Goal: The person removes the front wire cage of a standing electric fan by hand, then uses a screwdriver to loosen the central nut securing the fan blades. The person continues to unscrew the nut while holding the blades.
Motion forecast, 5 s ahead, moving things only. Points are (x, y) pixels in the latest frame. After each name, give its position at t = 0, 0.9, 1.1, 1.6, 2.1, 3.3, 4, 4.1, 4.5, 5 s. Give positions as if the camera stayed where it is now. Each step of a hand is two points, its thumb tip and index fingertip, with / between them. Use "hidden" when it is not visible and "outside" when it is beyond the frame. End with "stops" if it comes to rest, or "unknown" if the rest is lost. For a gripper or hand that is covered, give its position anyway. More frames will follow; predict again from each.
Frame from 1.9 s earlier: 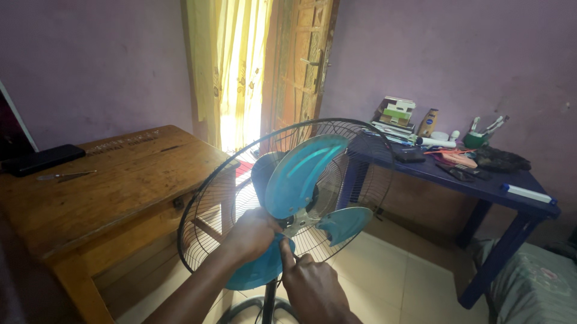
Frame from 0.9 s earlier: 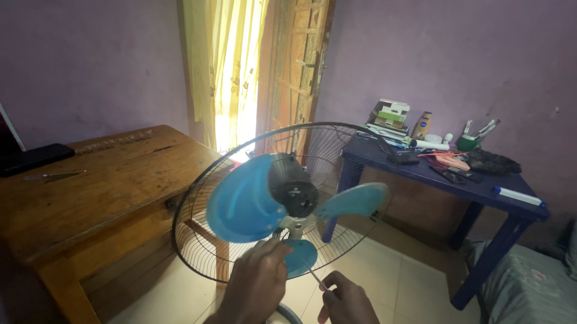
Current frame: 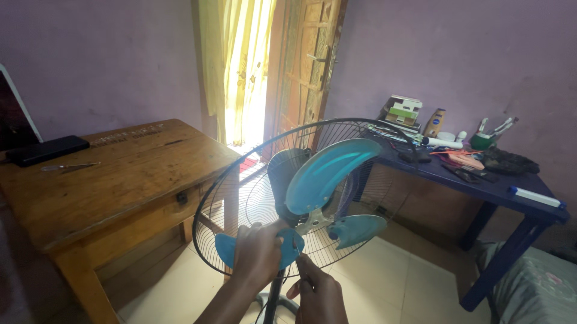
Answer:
knife with yellow handle: (300, 270) (287, 268) (288, 269) (286, 288) (299, 268) (317, 239) (354, 276) (311, 253) (306, 277) (316, 305)
left hand: (280, 238)/(288, 231) (276, 239)/(286, 234) (281, 239)/(285, 234) (277, 238)/(288, 231) (275, 240)/(291, 228) (276, 240)/(286, 231) (272, 239)/(283, 232) (272, 238)/(283, 230) (277, 234)/(284, 218) (300, 262)/(305, 258)
right hand: (301, 275)/(298, 256) (291, 279)/(287, 255) (289, 278)/(287, 254) (282, 282)/(276, 258) (295, 285)/(304, 247) (299, 239)/(298, 246) (303, 247)/(306, 237) (301, 253)/(307, 250) (301, 268)/(293, 273) (309, 268)/(295, 285)

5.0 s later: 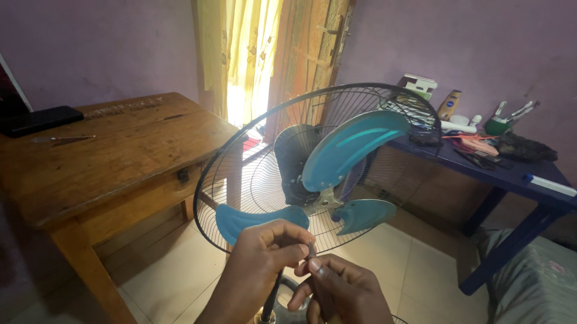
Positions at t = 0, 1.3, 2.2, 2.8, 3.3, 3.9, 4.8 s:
knife with yellow handle: (322, 293) (398, 256) (405, 207) (403, 193) (361, 227) (319, 260) (315, 261)
left hand: (307, 248)/(313, 243) (326, 209)/(321, 208) (329, 205)/(327, 203) (325, 206)/(323, 202) (284, 223)/(293, 198) (300, 236)/(301, 216) (309, 231)/(307, 220)
right hand: (316, 253)/(300, 270) (337, 208)/(341, 207) (337, 208)/(327, 202) (336, 208)/(330, 201) (340, 243)/(331, 244) (317, 262)/(319, 242) (312, 266)/(318, 239)

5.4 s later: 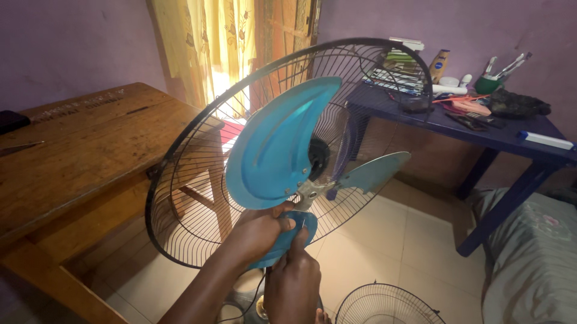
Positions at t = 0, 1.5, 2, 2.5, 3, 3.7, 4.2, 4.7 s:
standing fan with three blue blades: (307, 193) (303, 189) (304, 190) (305, 190) (311, 190) (298, 183) (289, 190) (289, 190)
knife with yellow handle: (304, 236) (357, 279) (296, 240) (351, 294) (303, 236) (290, 251) (146, 257) (70, 177)
left hand: (292, 222)/(291, 207) (281, 218)/(283, 201) (280, 218)/(284, 202) (281, 222)/(286, 205) (285, 216)/(283, 202) (256, 216)/(265, 187) outside outside
right hand: (283, 245)/(301, 223) (311, 245)/(308, 236) (304, 237)/(293, 235) (298, 242)/(298, 229) (300, 222)/(295, 228) (289, 220)/(287, 224) (138, 247)/(139, 249) (100, 162)/(98, 164)

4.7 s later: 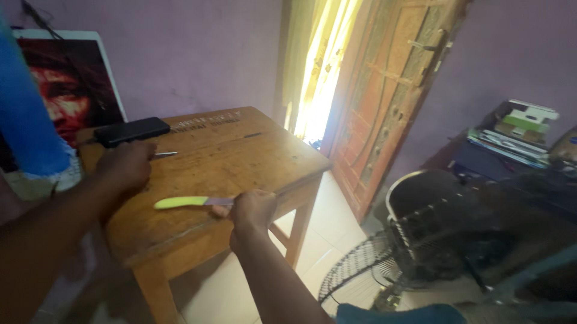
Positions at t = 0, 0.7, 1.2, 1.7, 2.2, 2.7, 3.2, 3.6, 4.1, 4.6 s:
standing fan with three blue blades: (451, 288) (451, 288) (451, 288) (463, 291) (456, 288) (462, 292) (457, 289) (457, 296) stops
knife with yellow handle: (206, 201) (186, 193) stops
thin screwdriver with clear handle: (158, 156) (188, 215) outside outside outside outside outside outside outside outside
left hand: (143, 166)/(150, 159) (183, 237)/(186, 236) outside/(404, 306) outside/(430, 292) (446, 323)/(432, 298) outside/(441, 299) outside/(436, 301) outside/(432, 312) outside/(425, 300) outside/(435, 305)
right hand: (240, 196)/(236, 196) (210, 258)/(198, 257) outside outside outside outside outside outside outside outside

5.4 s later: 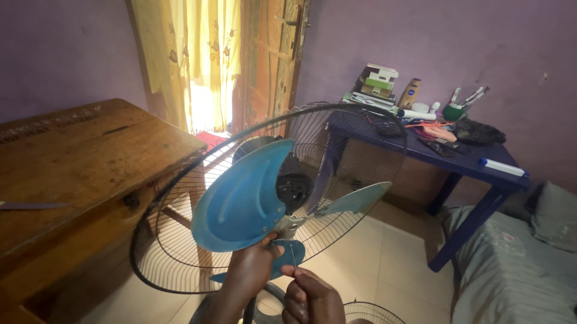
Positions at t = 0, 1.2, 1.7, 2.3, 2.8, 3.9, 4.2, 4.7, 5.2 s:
thin screwdriver with clear handle: (295, 268) (297, 272) (289, 260) (284, 253) (284, 248) (286, 260) (287, 270) (292, 255) (300, 258)
left hand: (281, 247)/(277, 236) (279, 246)/(274, 230) (272, 246)/(270, 229) (273, 246)/(272, 231) (272, 243)/(269, 226) (274, 244)/(267, 228) (272, 244)/(270, 227) (277, 242)/(275, 227) (270, 256)/(276, 253)
right hand: (291, 289)/(287, 273) (307, 267)/(294, 273) (294, 272)/(290, 277) (289, 256)/(294, 260) (284, 259)/(287, 255) (287, 264)/(280, 269) (293, 260)/(279, 258) (294, 259)/(294, 266) (308, 255)/(299, 261)

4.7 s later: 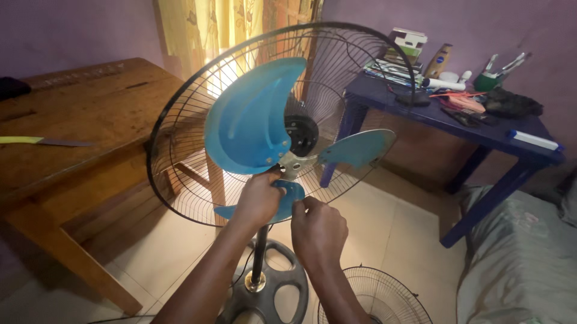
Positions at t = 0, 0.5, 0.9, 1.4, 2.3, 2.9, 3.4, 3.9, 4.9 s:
thin screwdriver with clear handle: (298, 200) (306, 203) (315, 193) (333, 180) (332, 188) (305, 194) (302, 198) (298, 196) (294, 196)
left hand: (284, 188)/(284, 176) (276, 200)/(283, 199) (300, 180)/(309, 184) (322, 166)/(324, 167) (301, 187)/(303, 187) (290, 180)/(293, 176) (288, 179)/(288, 174) (286, 180)/(285, 172) (287, 186)/(285, 174)
right hand: (299, 203)/(300, 211) (314, 201)/(304, 206) (318, 196)/(316, 199) (329, 183)/(329, 187) (337, 193)/(331, 204) (305, 200)/(302, 206) (303, 203)/(299, 206) (299, 202)/(295, 205) (296, 202)/(282, 205)

